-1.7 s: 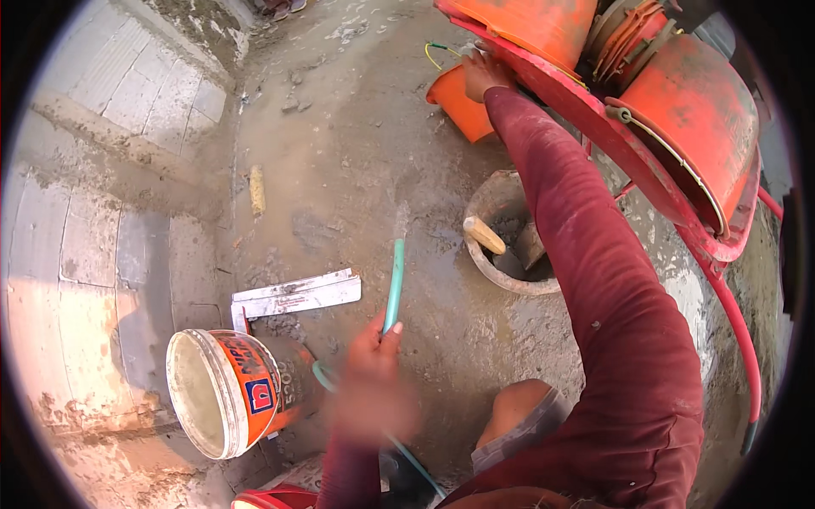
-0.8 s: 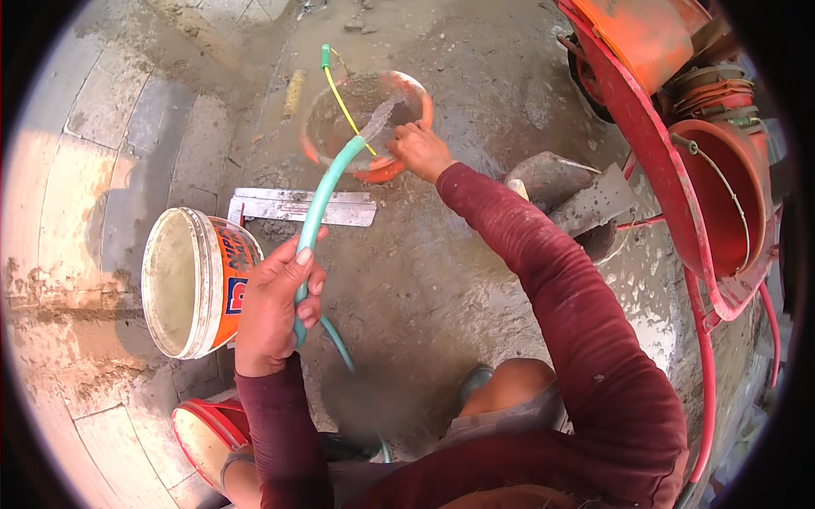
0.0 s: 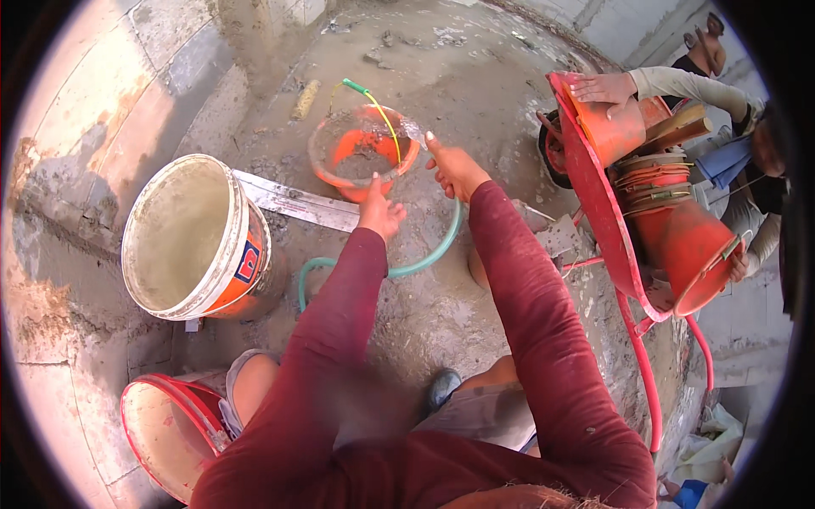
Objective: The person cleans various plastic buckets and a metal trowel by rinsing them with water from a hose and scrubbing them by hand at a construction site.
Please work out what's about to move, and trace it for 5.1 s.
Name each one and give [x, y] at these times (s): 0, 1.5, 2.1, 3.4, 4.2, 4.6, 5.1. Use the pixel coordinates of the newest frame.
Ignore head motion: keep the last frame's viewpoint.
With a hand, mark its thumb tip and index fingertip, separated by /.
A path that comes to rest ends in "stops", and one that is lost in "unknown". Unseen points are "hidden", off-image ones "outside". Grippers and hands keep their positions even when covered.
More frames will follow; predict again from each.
green water hose: [414, 267] [358, 312] [353, 271] [344, 304] [363, 332] [347, 321] [328, 306]
bright orange bucket with yellow handle: [364, 150] [328, 152] [398, 124] [337, 164] [371, 160] [359, 168] [364, 162]
left hand: [376, 173]/[380, 192] [318, 170]/[310, 159] [381, 162]/[382, 148] [297, 182]/[289, 170] [342, 197]/[343, 195] [330, 154]/[332, 145] [321, 173]/[344, 141]
right hand: [428, 144]/[431, 168] [366, 213]/[374, 209] [393, 207]/[399, 213] [367, 185]/[366, 195] [365, 219]/[365, 219] [370, 223]/[378, 224] [376, 208]/[374, 208]

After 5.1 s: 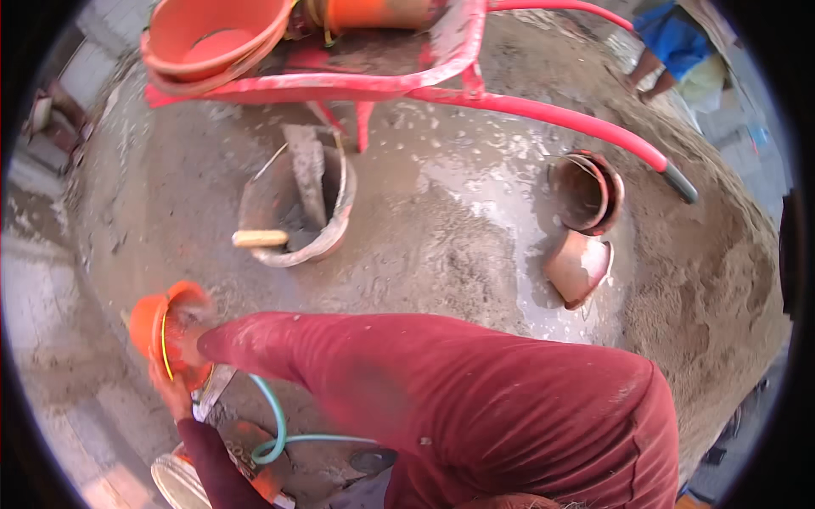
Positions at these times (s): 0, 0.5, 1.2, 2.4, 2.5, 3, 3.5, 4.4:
green water hose: [279, 426] [294, 404] [278, 459] [301, 427] [298, 433] [286, 432] [291, 433] [273, 461]
bright orange bucket with yellow handle: [172, 333] [176, 321] [177, 350] [164, 366] [170, 352] [178, 336] [178, 338] [188, 355]
left hand: [173, 377]/[150, 350] [143, 368]/[120, 362] [167, 376]/[169, 374] [184, 389]/[177, 390] [169, 390]/[167, 392] [177, 372]/[176, 372] [182, 376]/[182, 375] [168, 385]/[163, 380]
right hand: [204, 353]/[209, 345] [227, 348]/[229, 342] [203, 393]/[200, 387] [217, 382]/[224, 376] [210, 393]/[221, 393] [191, 362]/[198, 367] [201, 383]/[211, 381] [198, 392]/[190, 381]

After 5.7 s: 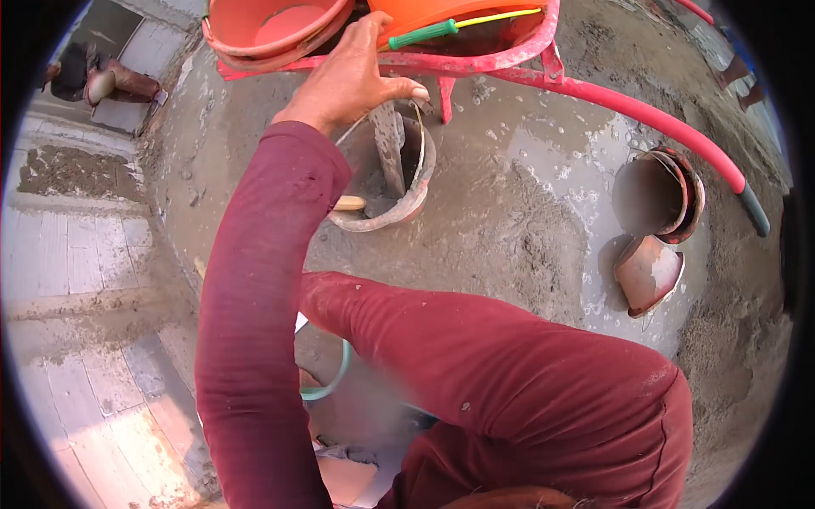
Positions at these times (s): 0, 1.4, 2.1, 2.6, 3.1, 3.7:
green water hose: [335, 380] [383, 334] [403, 340] [419, 335] [403, 334] [382, 366]
bright orange bucket with yellow handle: [448, 18] outside stops
small pointed trowel with wooden handle: [357, 204] [287, 305] [284, 308] [286, 294] [302, 318] [269, 354]
left hand: [416, 80]/[386, 26] [299, 289]/[304, 288] [302, 274]/[307, 271] [316, 255]/[316, 250] [330, 282]/[338, 273] [344, 336]/[339, 332]
right hand: [290, 299]/[296, 300] [308, 279]/[312, 274] [346, 295]/[350, 298] [349, 280]/[354, 282] [323, 284]/[345, 280] [306, 295]/[318, 292]

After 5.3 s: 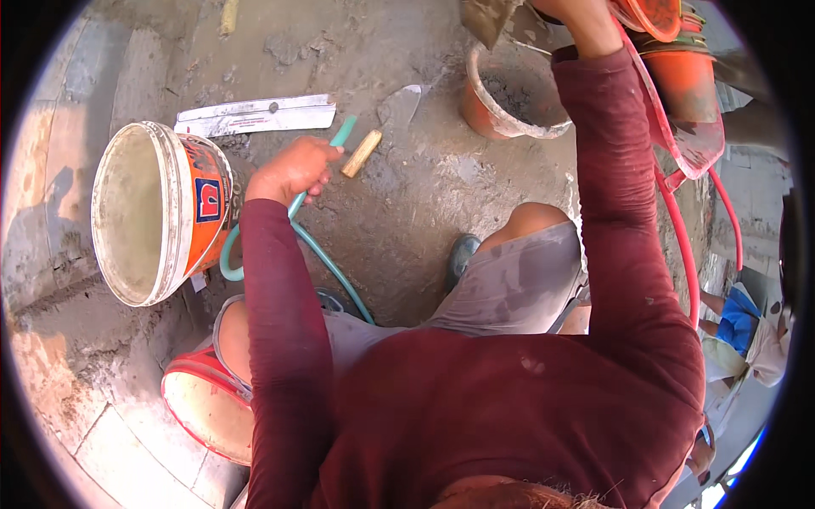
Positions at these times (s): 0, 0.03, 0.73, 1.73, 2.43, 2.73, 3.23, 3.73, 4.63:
green water hose: [293, 214] [291, 212] [414, 218] [430, 244] [391, 240] [366, 224] [370, 209] [367, 205] [358, 214]
cement-coated orange bucket: [514, 92] [514, 92] [514, 92] [289, 33] [246, 65] [227, 63] [215, 68] [249, 67] [302, 28]
rectangular metal plastering trowel: [488, 19] [469, 15] [368, 75] hidden [331, 53] stops
left hand: [345, 152]/[340, 159] [337, 150]/[333, 157] [402, 117]/[391, 136] [249, 42]/[240, 34] [218, 93]/[214, 97] [227, 100]/[227, 102] [194, 58]/[186, 62] [211, 79]/[210, 56] [303, 65]/[307, 60]
right hand: outside outside [454, 104]/[458, 122] [407, 97]/[421, 113] [348, 116]/[349, 126] [314, 89]/[325, 93] [326, 76]/[333, 83] [341, 88]/[343, 93] [356, 84]/[354, 86]

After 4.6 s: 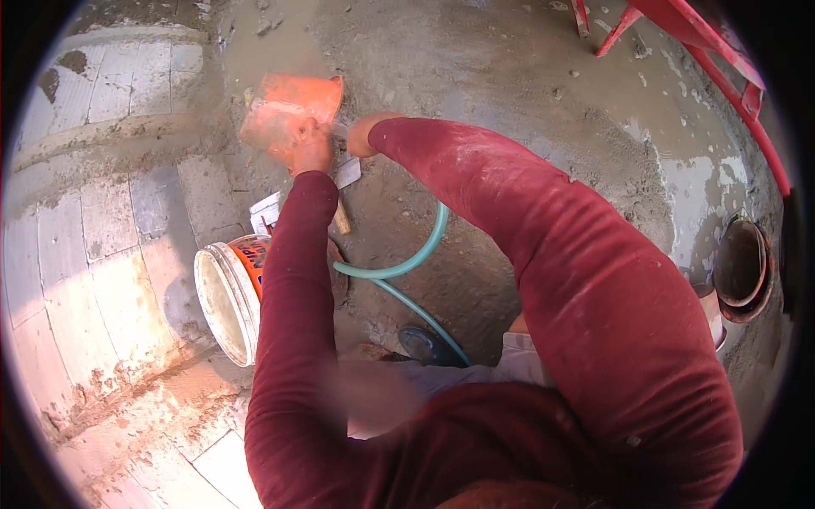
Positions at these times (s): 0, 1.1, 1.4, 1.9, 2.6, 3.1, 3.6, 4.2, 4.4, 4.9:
green water hose: [414, 261] [406, 245] [390, 235] [383, 227] [375, 232] [383, 226] [384, 234] [387, 234] [390, 236] [380, 243]
cement-coated orange bucket: [293, 117] [287, 154] [274, 162] [279, 159] [280, 137] [285, 128] [283, 160] [281, 160] [280, 162] [270, 169]
left hand: [321, 138]/[323, 131] [301, 197]/[295, 197] [297, 208]/[296, 203] [304, 198]/[305, 198] [255, 140]/[250, 136] [269, 145]/[263, 138] [263, 193]/[255, 194] [259, 191]/[252, 193] [260, 196]/[250, 195] [250, 201]/[241, 202]
right hand: [360, 144]/[367, 142] [372, 155]/[373, 151] [369, 155]/[372, 150] [367, 157]/[366, 152] [359, 144]/[361, 140] [367, 127]/[369, 123] [366, 144]/[366, 140] [367, 143]/[368, 141] [363, 140]/[365, 140] [341, 161]/[344, 153]

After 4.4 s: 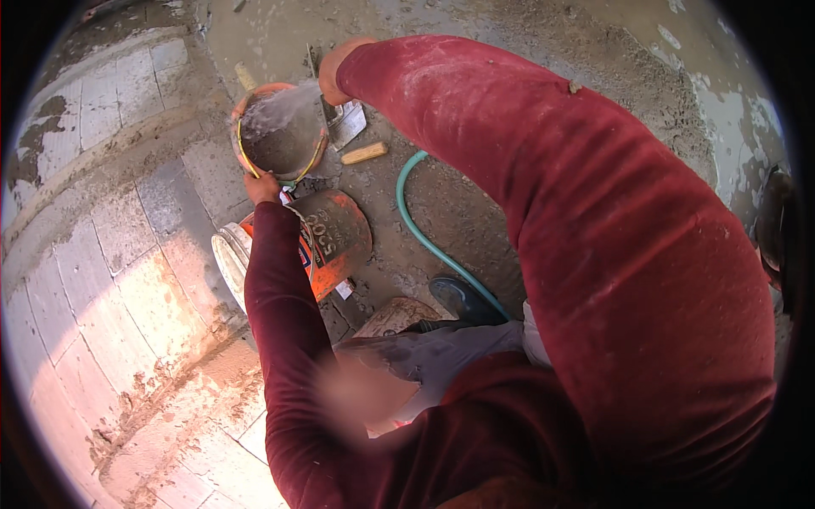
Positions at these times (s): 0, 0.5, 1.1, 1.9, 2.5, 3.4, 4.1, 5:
cement-coated orange bucket: [279, 132] [271, 141] [276, 136] [261, 99] [279, 108] [275, 121] [258, 94] [282, 133]
left hand: [268, 169]/[258, 171] [259, 176]/[251, 179] [269, 172]/[258, 171] [281, 96]/[273, 98] [289, 140]/[276, 145] [277, 168]/[265, 170] [242, 131]/[232, 119] [264, 161]/[255, 166]
right hand: [350, 93]/[354, 92] [331, 119]/[334, 110] [336, 104]/[336, 94] [326, 83]/[335, 80] [326, 117]/[332, 111] [328, 103]/[331, 93] [332, 91]/[333, 83] [341, 83]/[342, 78]

